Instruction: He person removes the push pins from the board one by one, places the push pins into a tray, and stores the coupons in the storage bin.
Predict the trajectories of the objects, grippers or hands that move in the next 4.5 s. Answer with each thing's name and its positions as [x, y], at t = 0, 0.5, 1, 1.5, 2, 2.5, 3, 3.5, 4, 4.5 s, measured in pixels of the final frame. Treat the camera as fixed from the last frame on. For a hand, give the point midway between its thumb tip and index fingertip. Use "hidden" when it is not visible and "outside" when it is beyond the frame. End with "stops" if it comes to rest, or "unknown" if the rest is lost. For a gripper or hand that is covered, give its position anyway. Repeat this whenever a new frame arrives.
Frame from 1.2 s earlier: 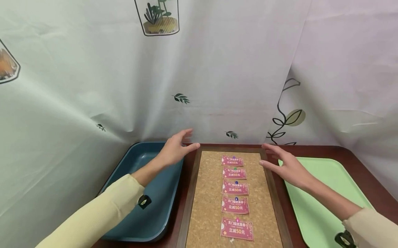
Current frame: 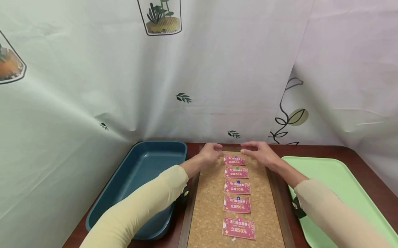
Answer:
left hand: [221, 152] [224, 156] stops
right hand: [240, 149] [236, 152] [236, 156] stops

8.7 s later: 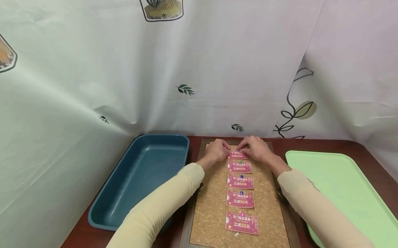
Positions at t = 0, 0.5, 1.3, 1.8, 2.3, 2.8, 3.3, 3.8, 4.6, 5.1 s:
pink coupon: [238, 155] [238, 155] [237, 155] [238, 157] [237, 152] [233, 151] [215, 154] [182, 155] [162, 162] [163, 163]
purple push pin: [239, 151] [239, 150] [239, 147] [241, 146] [248, 141] [257, 143] [270, 151] [297, 157] [315, 164] [314, 166]
left hand: [228, 151] [228, 151] [229, 152] [230, 151] [228, 146] [222, 144] [203, 147] [169, 149] [150, 155] [150, 158]
right hand: [237, 151] [238, 151] [238, 148] [240, 146] [246, 141] [255, 142] [267, 153] [296, 158] [316, 165] [313, 168]

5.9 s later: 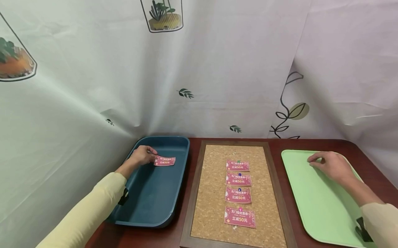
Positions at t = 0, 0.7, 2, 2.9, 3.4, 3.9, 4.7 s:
left hand: [151, 158] [149, 149] [204, 136] [225, 159] [228, 162] stops
right hand: [311, 165] [313, 159] [254, 147] [237, 161] stops

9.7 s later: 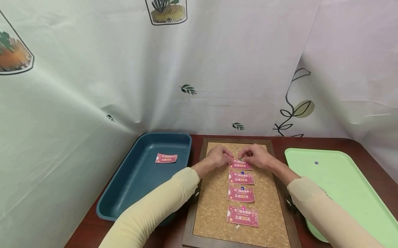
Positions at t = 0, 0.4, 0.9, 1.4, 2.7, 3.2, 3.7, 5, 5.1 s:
pink coupon: [241, 165] [241, 165] [241, 165] [241, 165] [241, 165] [241, 165] [240, 164] [179, 145] [175, 145]
green push pin: [241, 160] [241, 159] [241, 160] [240, 159] [241, 159] [241, 158] [245, 154] [300, 150] [304, 152]
left hand: [231, 161] [231, 161] [231, 161] [231, 161] [231, 161] [231, 161] [231, 159] [167, 141] [163, 142]
right hand: [240, 160] [239, 160] [239, 160] [240, 160] [240, 160] [239, 159] [243, 156] [303, 154] [307, 155]

